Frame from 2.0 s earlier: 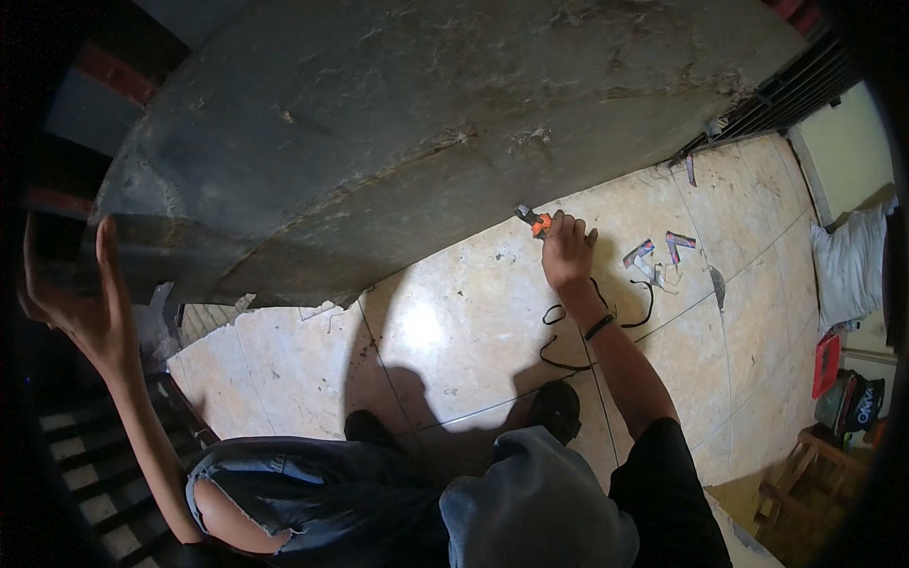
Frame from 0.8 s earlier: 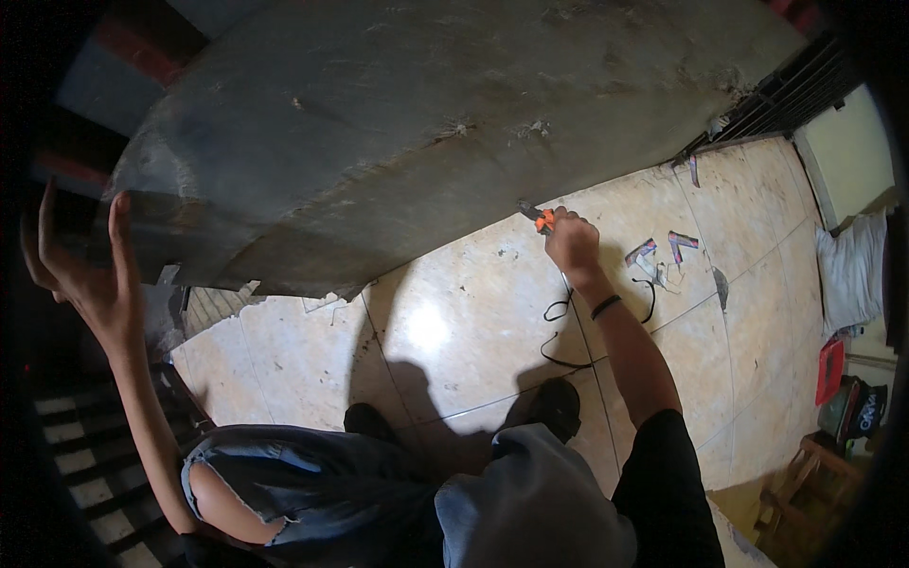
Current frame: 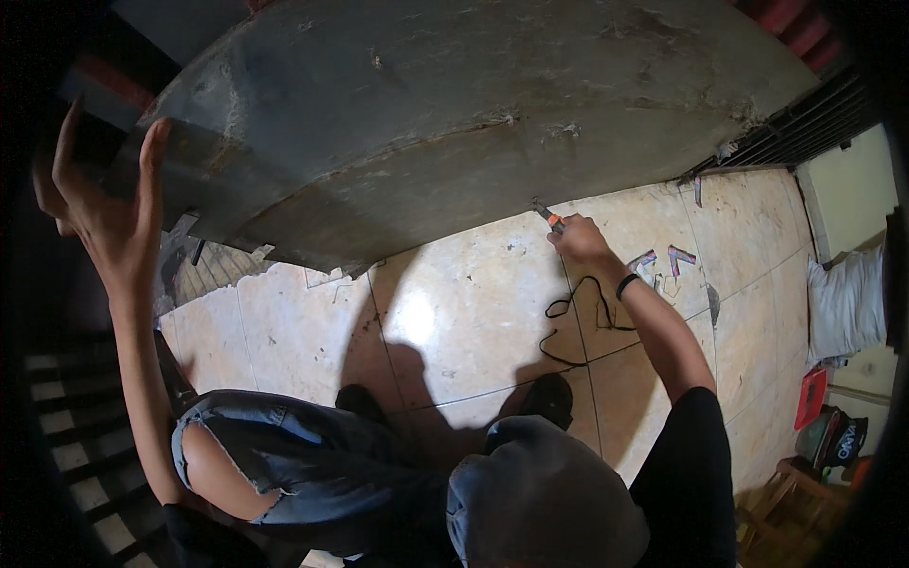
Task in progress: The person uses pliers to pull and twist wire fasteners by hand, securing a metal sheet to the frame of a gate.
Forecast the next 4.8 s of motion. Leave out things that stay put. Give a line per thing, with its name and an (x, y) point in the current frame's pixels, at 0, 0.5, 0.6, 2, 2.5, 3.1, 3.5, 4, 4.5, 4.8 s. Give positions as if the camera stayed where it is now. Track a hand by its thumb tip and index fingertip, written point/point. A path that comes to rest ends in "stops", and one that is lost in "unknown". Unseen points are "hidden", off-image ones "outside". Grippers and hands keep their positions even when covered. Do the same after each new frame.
orange-handled pliers: (554, 222) (557, 217) (558, 219) (558, 217) (595, 256) (605, 311) (586, 304) (564, 236) (556, 220) (548, 220)
left hand: (151, 126)/(83, 97) (150, 137)/(90, 99) (156, 138)/(95, 98) (267, 274)/(250, 254) (404, 339)/(409, 324) (443, 267)/(479, 247) (421, 241)/(458, 226) (415, 226)/(450, 215) stops
right hand: (552, 237)/(564, 235) (572, 221)/(573, 218) (572, 225)/(574, 221) (573, 220)/(580, 201) (584, 252)/(579, 268) (614, 307)/(600, 306) (592, 305)/(586, 297) (561, 257)/(569, 238) (553, 241)/(561, 220) (549, 241)/(555, 220)

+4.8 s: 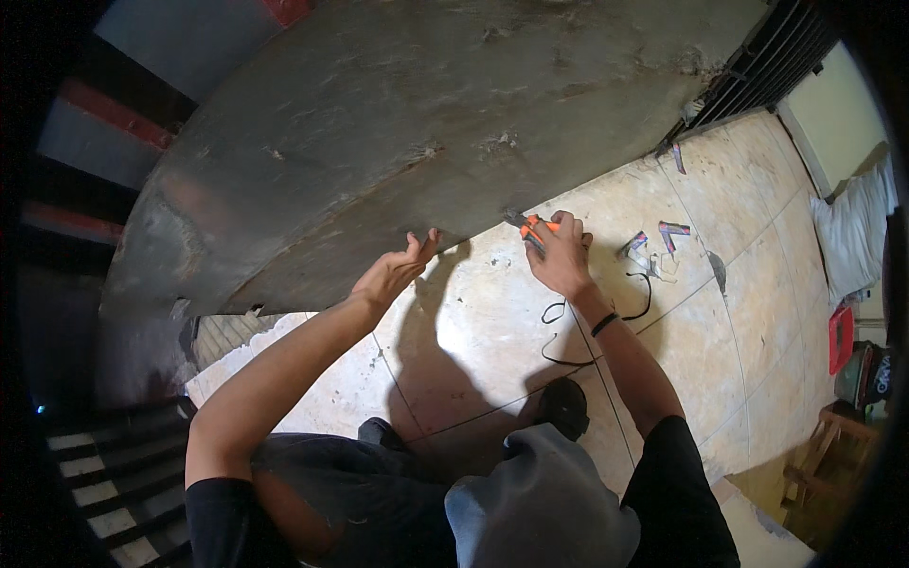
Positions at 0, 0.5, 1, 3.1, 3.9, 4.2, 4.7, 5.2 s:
left hand: (394, 262)/(425, 245) (398, 266)/(430, 247) (517, 221)/(543, 233) (550, 229)/(554, 231) (546, 221)/(558, 204) (543, 221)/(559, 211) (540, 209)/(557, 213) (536, 200)/(546, 206)
right hand: (534, 248)/(536, 226) (539, 241)/(555, 229) (547, 225)/(555, 225) (537, 250)/(550, 249) (552, 232)/(563, 215) (548, 237)/(561, 223) (548, 227)/(558, 225) (551, 215)/(556, 214)

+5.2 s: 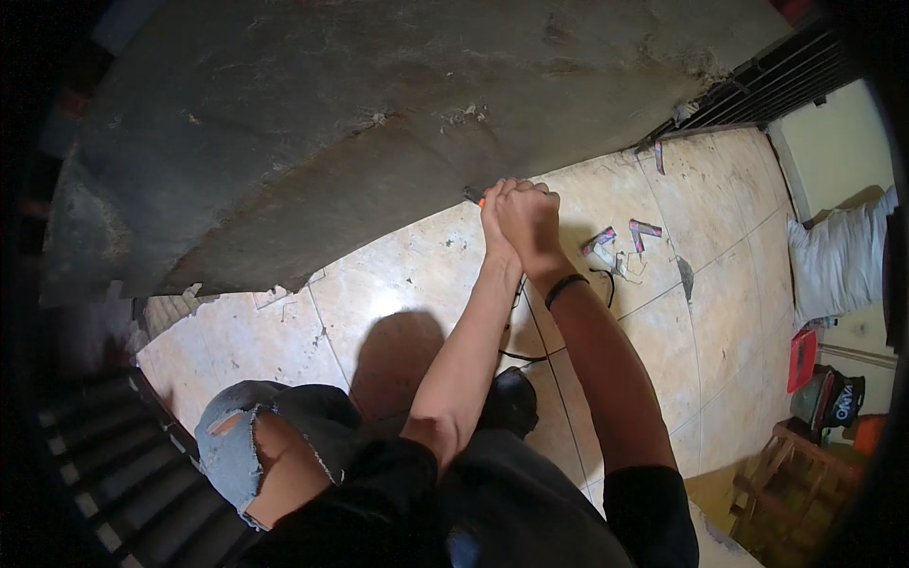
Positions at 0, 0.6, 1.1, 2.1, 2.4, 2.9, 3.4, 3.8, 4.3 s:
orange-handled pliers: (480, 200) (486, 210) (503, 235) (491, 215) (489, 215) (477, 226) (462, 236) (459, 246) (450, 228)
left hand: (502, 182)/(511, 190) (506, 201)/(517, 209) (456, 224)/(448, 232) (429, 232)/(431, 219) (426, 242)/(434, 218) (427, 245)/(432, 216) (426, 245)/(432, 214) (422, 242)/(435, 214) (409, 238)/(428, 216)
right hand: (516, 199)/(522, 198) (503, 224)/(512, 224) (495, 250)/(503, 255) (512, 233)/(529, 210) (511, 232)/(528, 209) (474, 247)/(492, 243) (461, 227)/(458, 232) (443, 242)/(439, 240) (440, 221)/(437, 220)

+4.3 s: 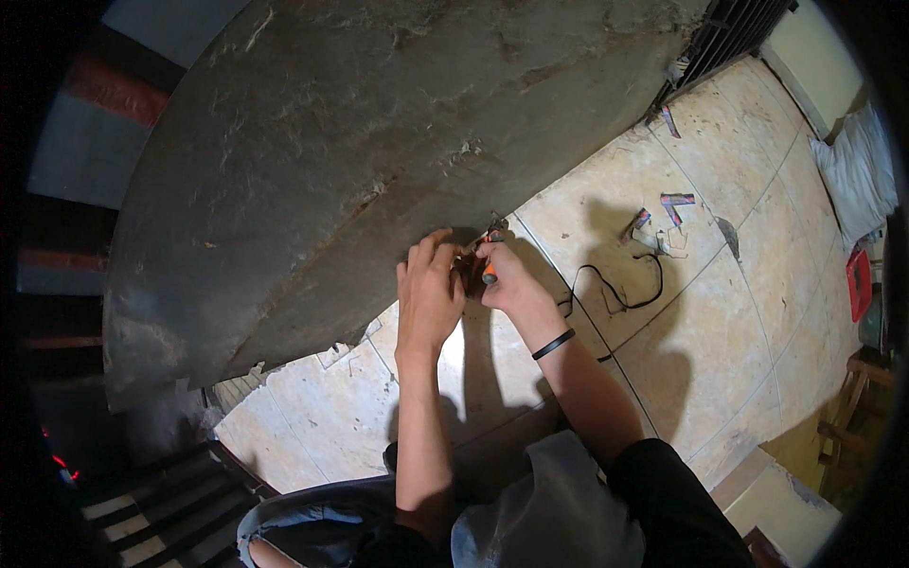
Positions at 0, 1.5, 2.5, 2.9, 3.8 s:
orange-handled pliers: (487, 253) (481, 240) (490, 263) (573, 290) (519, 239)
left hand: (447, 277)/(460, 252) (505, 258)/(478, 268) (463, 217)/(452, 253) (482, 269)/(468, 270) (315, 277)/(319, 250)
right hand: (475, 248)/(472, 249) (463, 236)/(453, 247) (493, 245)/(479, 249) (565, 294)/(552, 295) (543, 252)/(545, 240)

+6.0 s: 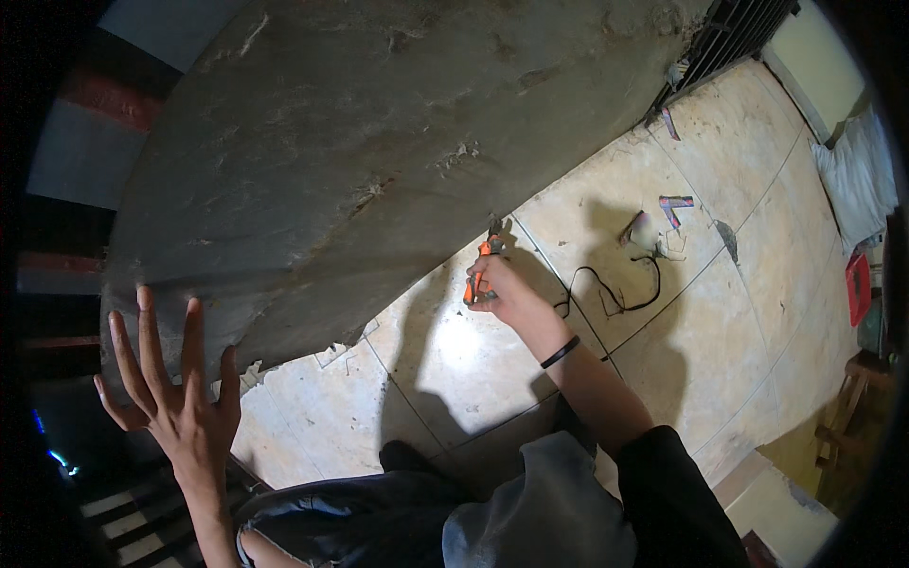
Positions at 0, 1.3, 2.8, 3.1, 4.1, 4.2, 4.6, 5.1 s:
orange-handled pliers: (484, 256) (474, 253) (467, 250) (477, 240) (509, 229) (515, 229) (530, 260) (528, 254)
right hand: (474, 269)/(471, 268) (469, 252)/(467, 245) (463, 233)/(465, 243) (454, 238)/(456, 247) (513, 249)/(530, 236) (519, 248)/(536, 236) (520, 262)/(516, 264) (514, 258)/(515, 257)

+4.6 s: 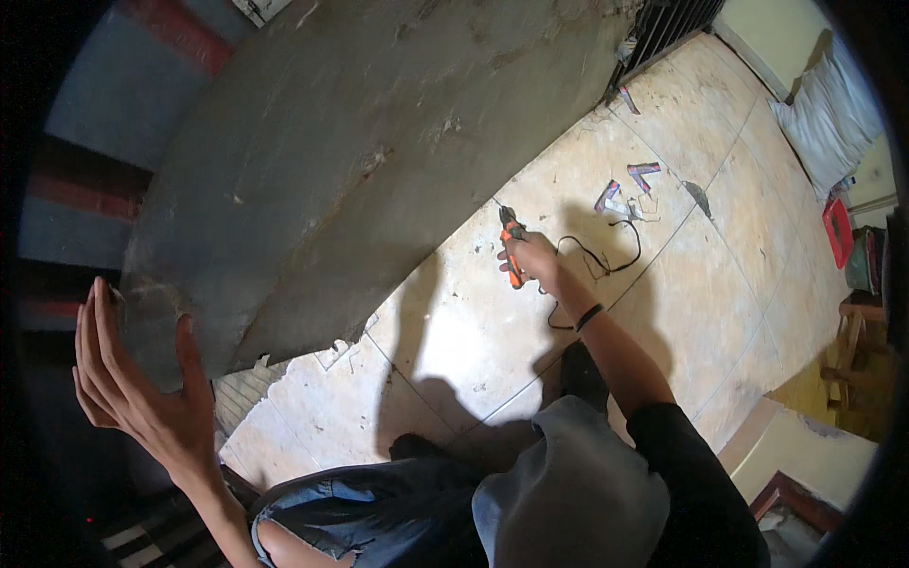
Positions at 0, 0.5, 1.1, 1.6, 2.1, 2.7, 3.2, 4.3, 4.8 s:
orange-handled pliers: (513, 239) (511, 231) (551, 230) (485, 145) (488, 144) (500, 243) (510, 188) (477, 150) (458, 167)
left hand: (166, 319)/(97, 287) (136, 283)/(105, 257) (151, 260)/(128, 256) (156, 283)/(140, 287) (173, 331)/(155, 327) (146, 269)/(130, 273) (131, 268)/(112, 259) (138, 269)/(120, 268) (152, 275)/(133, 275)
right hand: (503, 240)/(500, 245) (498, 236)/(498, 236) (530, 232)/(542, 238) (461, 140)/(473, 144) (455, 142)/(459, 149) (488, 240)/(478, 239) (501, 195)/(517, 154) (487, 164)/(505, 115) (457, 198)/(472, 166)

